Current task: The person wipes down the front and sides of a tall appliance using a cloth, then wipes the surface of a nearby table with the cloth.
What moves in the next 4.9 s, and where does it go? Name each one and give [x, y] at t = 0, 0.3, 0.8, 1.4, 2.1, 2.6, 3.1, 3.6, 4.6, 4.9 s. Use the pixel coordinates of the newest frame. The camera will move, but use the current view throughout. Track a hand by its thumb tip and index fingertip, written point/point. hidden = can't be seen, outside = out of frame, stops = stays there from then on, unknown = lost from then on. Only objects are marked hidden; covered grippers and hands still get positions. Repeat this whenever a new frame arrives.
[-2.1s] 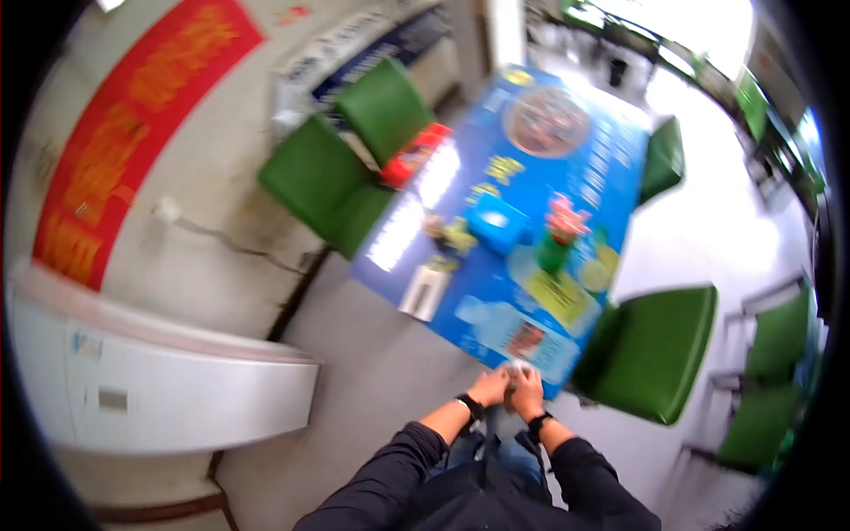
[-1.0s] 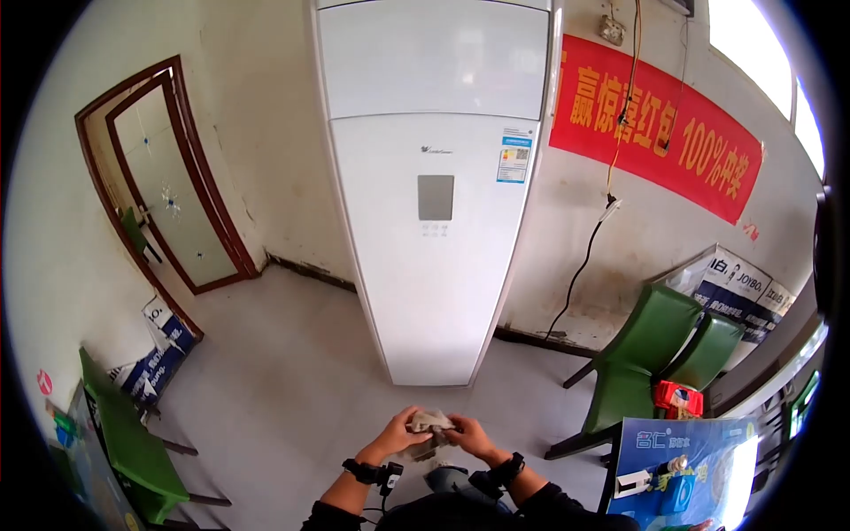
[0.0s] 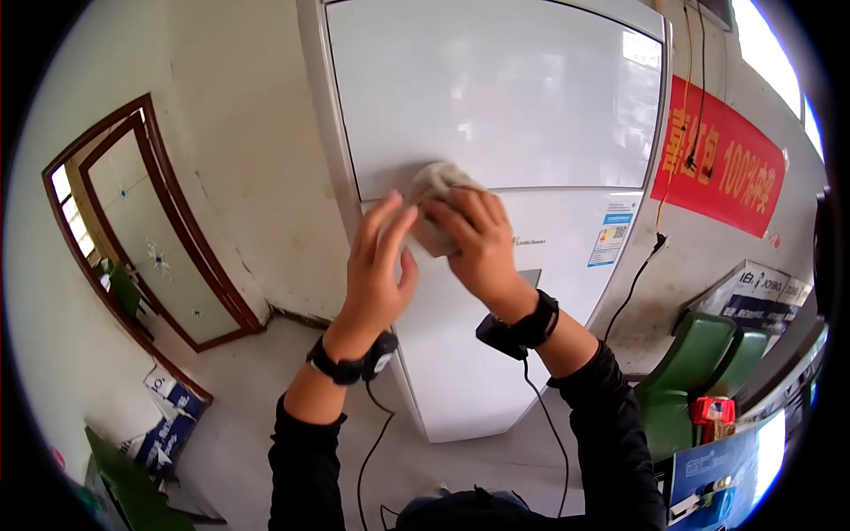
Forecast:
gray cleaning cloth: [438, 202] [393, 192] [560, 179] [603, 187] [416, 291] [435, 289] [494, 239] [545, 218] [625, 216] [603, 269]
left hand: [403, 246]/[414, 216] [367, 236]/[372, 203] [553, 214]/[563, 187] [594, 218]/[606, 193] [397, 303]/[404, 293] [414, 303]/[423, 292] [472, 262]/[486, 241] [522, 240]/[538, 217] [615, 228]/[623, 214] [592, 283]/[600, 275]
right hand: [447, 229]/[438, 201] [389, 231]/[383, 212] [571, 211]/[565, 194] [606, 210]/[606, 194] [421, 311]/[416, 295] [447, 309]/[438, 292] [505, 264]/[500, 243] [550, 235]/[550, 214] [625, 228]/[629, 215] [599, 281]/[605, 274]

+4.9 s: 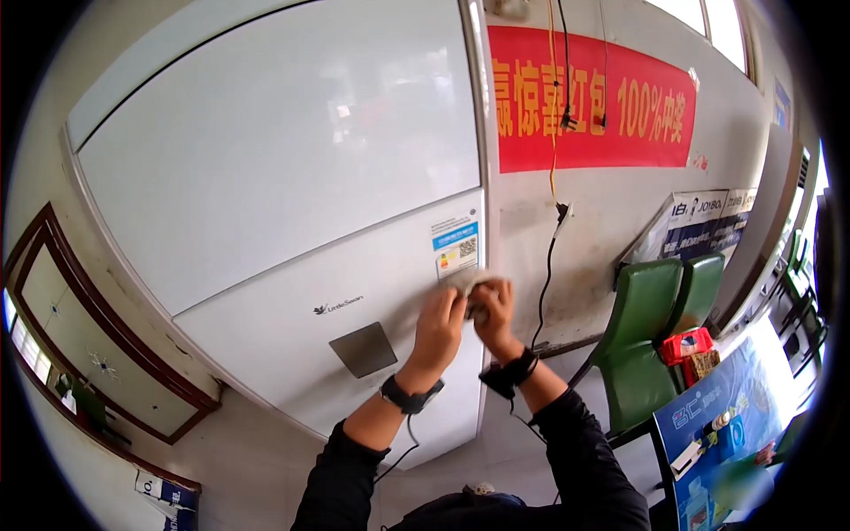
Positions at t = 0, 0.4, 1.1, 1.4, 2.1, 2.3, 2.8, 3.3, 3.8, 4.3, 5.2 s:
gray cleaning cloth: [469, 289] [488, 232] [490, 215] [485, 294] [393, 263] [377, 328] [293, 322] [345, 407] [272, 305] [380, 356] [224, 302]
left hand: [458, 311]/[463, 300] [479, 260]/[485, 242] [480, 251]/[489, 230] [477, 321]/[484, 313] [375, 291]/[383, 276] [356, 347]/[364, 336] [272, 347]/[280, 336] [340, 419]/[340, 415] [252, 328]/[256, 316] [358, 380]/[364, 367] [214, 332]/[209, 305]
right hand: [472, 302]/[474, 293] [501, 243]/[497, 233] [493, 226]/[497, 209] [486, 314]/[491, 307] [418, 277]/[401, 262] [390, 350]/[376, 330] [312, 339]/[290, 332] [354, 414]/[343, 411] [291, 329]/[275, 313] [393, 369]/[381, 357] [246, 320]/[228, 299]

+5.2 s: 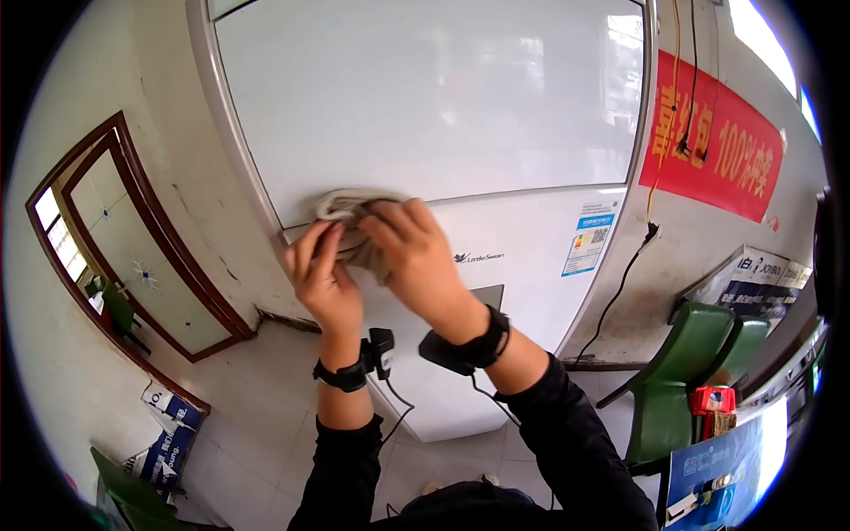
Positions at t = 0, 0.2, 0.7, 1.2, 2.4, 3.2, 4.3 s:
gray cleaning cloth: [359, 226] [470, 211] [623, 197] [359, 229] [623, 188] [321, 208] [636, 139]
left hand: [330, 256]/[340, 224] [436, 235]/[455, 206] [601, 216]/[616, 195] [327, 256]/[337, 229] [598, 208]/[616, 187] [297, 248]/[306, 228] [611, 148]/[625, 135]
right hand: [381, 250]/[369, 222] [502, 230]/[488, 202] [638, 212]/[633, 192] [387, 239]/[371, 222] [631, 201]/[632, 186] [346, 226]/[323, 213] [644, 163]/[645, 138]

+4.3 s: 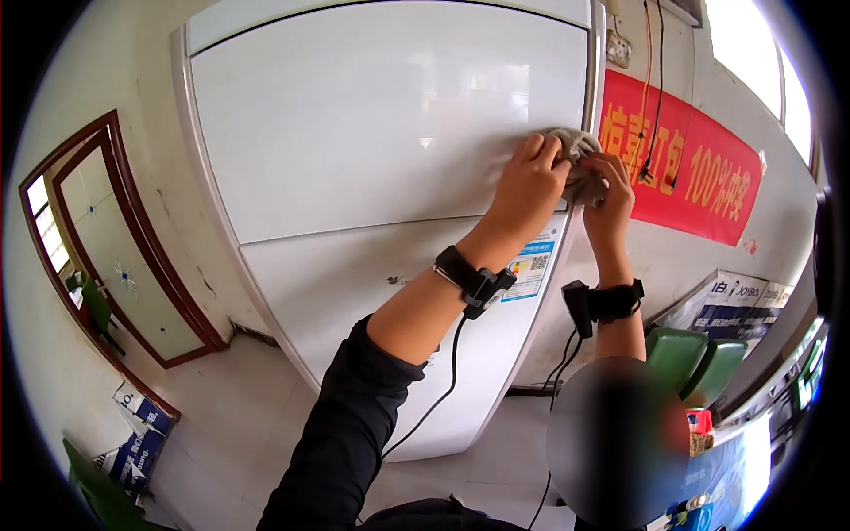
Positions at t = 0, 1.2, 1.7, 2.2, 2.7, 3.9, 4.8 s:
gray cleaning cloth: [576, 165] [334, 312] [371, 342] [352, 334] [363, 344] [331, 327] [343, 355]
left hand: [548, 175]/[564, 162] [308, 336]/[317, 324] [357, 354]/[362, 340] [320, 341]/[326, 340] [360, 370]/[350, 349] [331, 362]/[314, 336] [339, 384]/[327, 362]
right hand: [588, 188]/[587, 163] [347, 337]/[338, 322] [398, 346]/[392, 322] [385, 346]/[380, 321] [363, 371]/[358, 348] [343, 349]/[328, 327] [357, 369]/[342, 357]

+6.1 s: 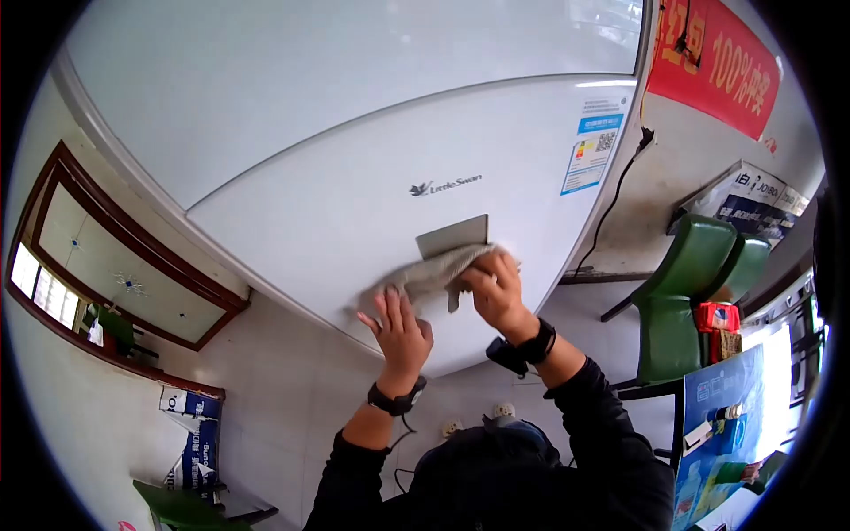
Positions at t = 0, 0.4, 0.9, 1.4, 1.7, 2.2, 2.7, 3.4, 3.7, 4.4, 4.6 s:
gray cleaning cloth: [436, 276] [461, 314] [463, 305] [474, 291] [474, 300] [475, 301] [540, 211] [535, 270] [549, 212] [543, 277] [544, 262]
left hand: [413, 318]/[401, 293] [447, 334]/[450, 317] [447, 331]/[447, 306] [459, 331]/[454, 303] [465, 336]/[459, 305] [468, 341]/[462, 310] [509, 270]/[513, 240] [495, 304]/[503, 286] [518, 247]/[518, 219] [501, 315]/[514, 292] [509, 296]/[514, 274]
right hand: [469, 279]/[463, 274] [480, 324]/[478, 320] [477, 314]/[478, 307] [489, 305]/[490, 296] [485, 312]/[481, 303] [486, 313]/[481, 303] [569, 219]/[576, 203] [556, 279]/[561, 273] [562, 233]/[575, 210] [547, 289]/[554, 272] [553, 278]/[566, 257]

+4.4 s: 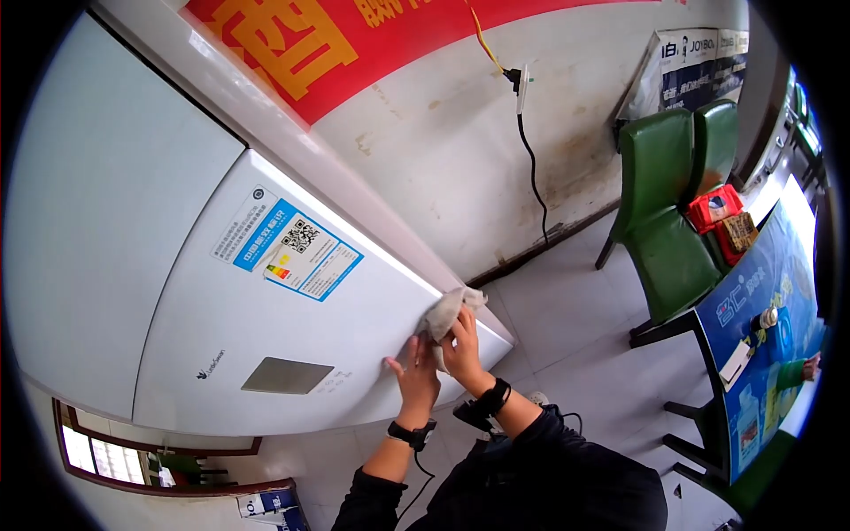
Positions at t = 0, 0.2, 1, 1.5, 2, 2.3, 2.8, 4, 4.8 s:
gray cleaning cloth: [445, 316] [425, 311] [425, 310] [468, 331] [407, 379] [411, 367] [464, 309] [435, 299] [396, 383]
left hand: [425, 365]/[426, 339] [409, 355]/[404, 334] [412, 350]/[398, 335] [441, 372]/[445, 348] [384, 420]/[384, 401] [393, 412]/[389, 391] [434, 353]/[437, 334] [380, 358]/[382, 339] [383, 419]/[376, 403]
right hand: [446, 332]/[442, 316] [437, 326]/[437, 302] [421, 341]/[435, 300] [458, 349]/[471, 328] [387, 402]/[400, 380] [390, 393]/[399, 372] [448, 327]/[468, 303] [401, 329]/[428, 293] [376, 414]/[377, 389]

